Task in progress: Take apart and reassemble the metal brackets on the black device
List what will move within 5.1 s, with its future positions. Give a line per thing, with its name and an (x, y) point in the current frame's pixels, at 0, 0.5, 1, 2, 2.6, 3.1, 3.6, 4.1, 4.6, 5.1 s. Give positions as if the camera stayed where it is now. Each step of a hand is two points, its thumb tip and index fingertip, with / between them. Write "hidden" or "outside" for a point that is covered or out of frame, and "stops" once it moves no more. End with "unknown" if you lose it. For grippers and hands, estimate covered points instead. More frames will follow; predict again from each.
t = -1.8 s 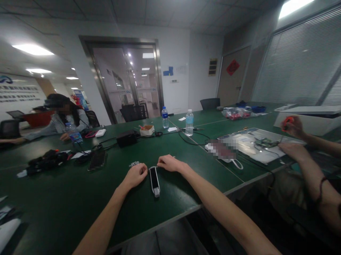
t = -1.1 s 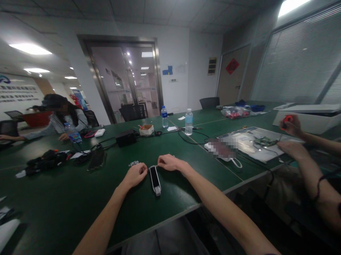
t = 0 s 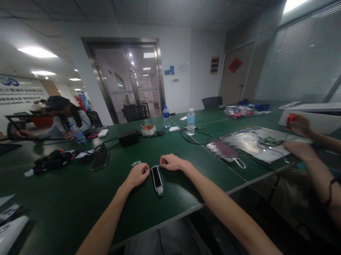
small metal bracket: hidden hidden hidden hidden hidden hidden (136, 169) (135, 168) (139, 161) (146, 164)
left hand: (149, 170)/(149, 172) (149, 170)/(149, 172) (148, 170)/(148, 172) (149, 170)/(149, 171) (149, 170)/(149, 172) (149, 170)/(149, 171) (139, 168)/(136, 161) (139, 169)/(137, 166) (139, 166)/(140, 163) (145, 165)/(147, 163)
right hand: (162, 166)/(161, 166) (161, 163)/(162, 167) (161, 168)/(160, 165) (161, 165)/(162, 166) (162, 169)/(160, 162) (165, 165)/(165, 163) (174, 157)/(171, 158) (171, 157)/(170, 157) (168, 158)/(166, 157) (154, 164)/(150, 157)

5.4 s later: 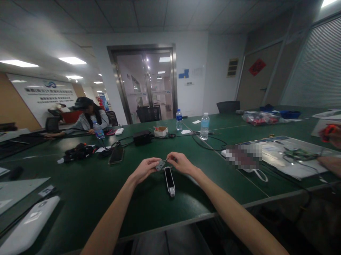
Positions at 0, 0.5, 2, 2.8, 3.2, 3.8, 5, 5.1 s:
small metal bracket: (161, 165) (180, 165) (178, 166) (176, 168) stops
left hand: (160, 163)/(162, 161) (156, 167)/(156, 166) (159, 172)/(156, 171) (161, 171)/(157, 171) (163, 171)/(159, 171) (145, 165)/(145, 160) (152, 166)/(153, 167) (153, 167)/(154, 168)
right hand: (168, 160)/(167, 161) (181, 163)/(180, 163) (177, 171)/(177, 166) (176, 173)/(176, 167) (174, 174)/(174, 168) (186, 162)/(183, 159) (184, 166)/(183, 165) (182, 166)/(181, 166)

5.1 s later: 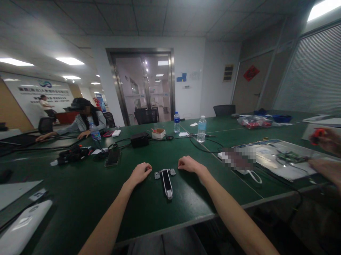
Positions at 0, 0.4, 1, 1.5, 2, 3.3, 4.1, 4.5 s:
left hand: (151, 170)/(152, 170) (151, 169)/(152, 170) (153, 170)/(153, 171) (159, 171)/(159, 172) (159, 170)/(158, 172) (148, 171)/(148, 169) (157, 172)/(157, 172) (155, 171)/(157, 171)
right hand: (179, 169)/(179, 168) (180, 168)/(178, 169) (172, 168)/(171, 169) (170, 168)/(170, 170) (171, 169)/(170, 170) (183, 164)/(180, 164) (174, 169)/(171, 168) (173, 169)/(172, 170)

